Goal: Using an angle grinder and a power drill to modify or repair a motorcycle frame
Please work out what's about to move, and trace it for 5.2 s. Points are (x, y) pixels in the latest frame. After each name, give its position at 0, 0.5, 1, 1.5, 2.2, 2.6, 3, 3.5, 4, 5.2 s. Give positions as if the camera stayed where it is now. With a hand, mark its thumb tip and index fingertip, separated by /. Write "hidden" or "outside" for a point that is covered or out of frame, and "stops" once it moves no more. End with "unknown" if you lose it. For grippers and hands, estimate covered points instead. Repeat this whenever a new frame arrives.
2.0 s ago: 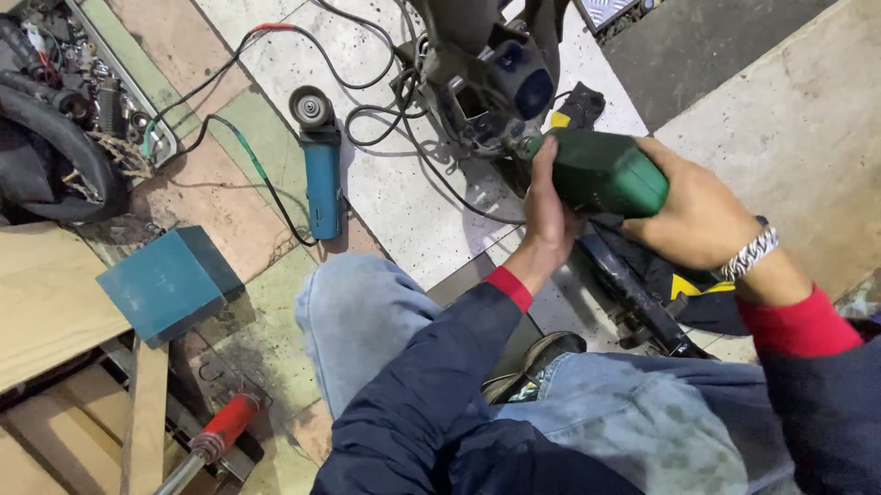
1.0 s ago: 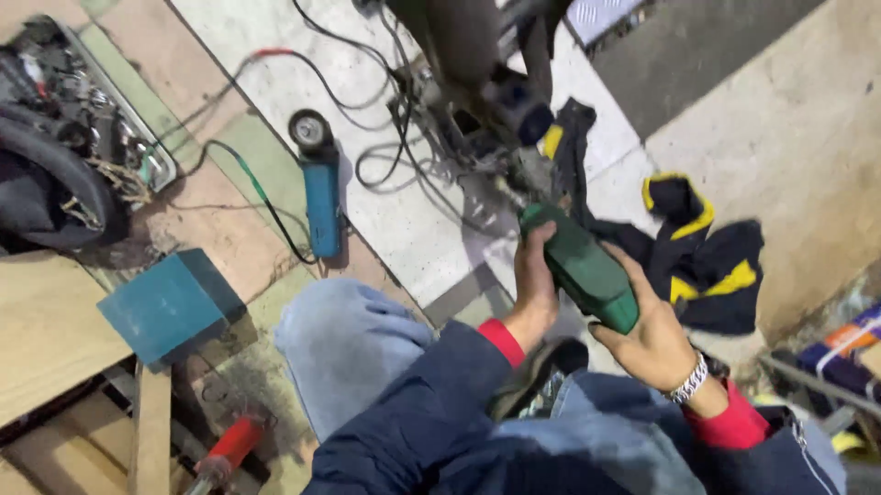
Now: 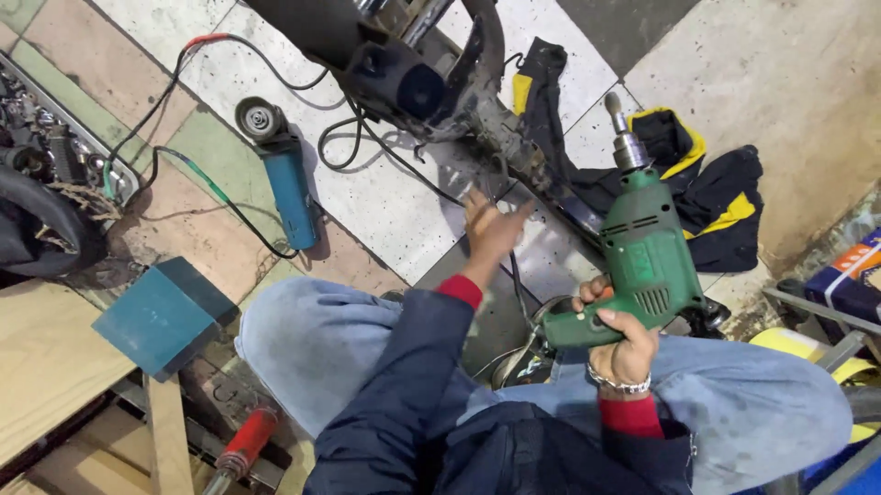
green power drill: (641, 254) (601, 268) (590, 184) (622, 146) (550, 230) (560, 200) (558, 190) (554, 190) (555, 187) (551, 130)
left hand: (525, 205)/(483, 188) (504, 256)/(495, 254) (579, 128)/(566, 146) (584, 106)/(585, 131) (547, 180)/(541, 187) (572, 149)/(551, 159) (571, 140)/(551, 155) (571, 136)/(550, 149) (572, 132)/(550, 147) (566, 61)/(540, 80)
right hand: (600, 319)/(610, 286) (568, 331)/(584, 299) (573, 247)/(594, 206) (649, 192)/(625, 171) (551, 287)/(580, 220) (555, 258)/(588, 187) (551, 250)/(581, 182) (547, 250)/(580, 182) (547, 245)/(581, 178) (538, 202)/(579, 126)

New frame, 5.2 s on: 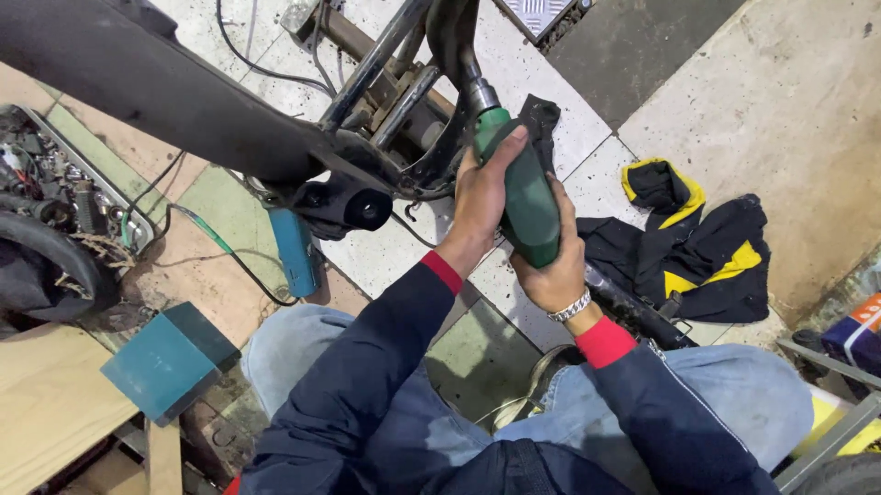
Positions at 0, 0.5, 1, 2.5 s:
left hand: (529, 126)/(510, 135) (535, 126)/(511, 135) (554, 147)/(484, 143) (551, 163)/(508, 146)
right hand: (511, 253)/(548, 182) (514, 252)/(553, 177) (513, 264)/(538, 211) (497, 257)/(534, 200)

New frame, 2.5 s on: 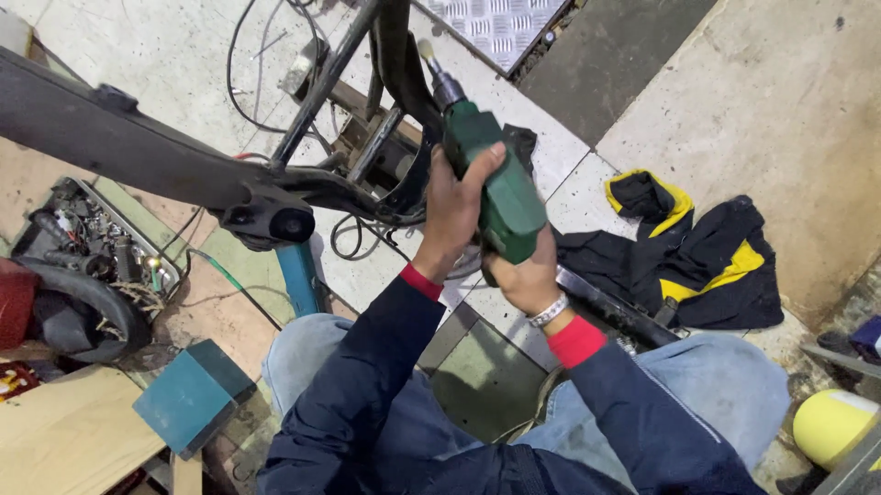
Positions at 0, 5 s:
green power drill: (493, 179) (551, 275)
left hand: (512, 147)/(480, 140) (539, 252)/(546, 244)
right hand: (483, 246)/(511, 188) (539, 317)/(550, 281)

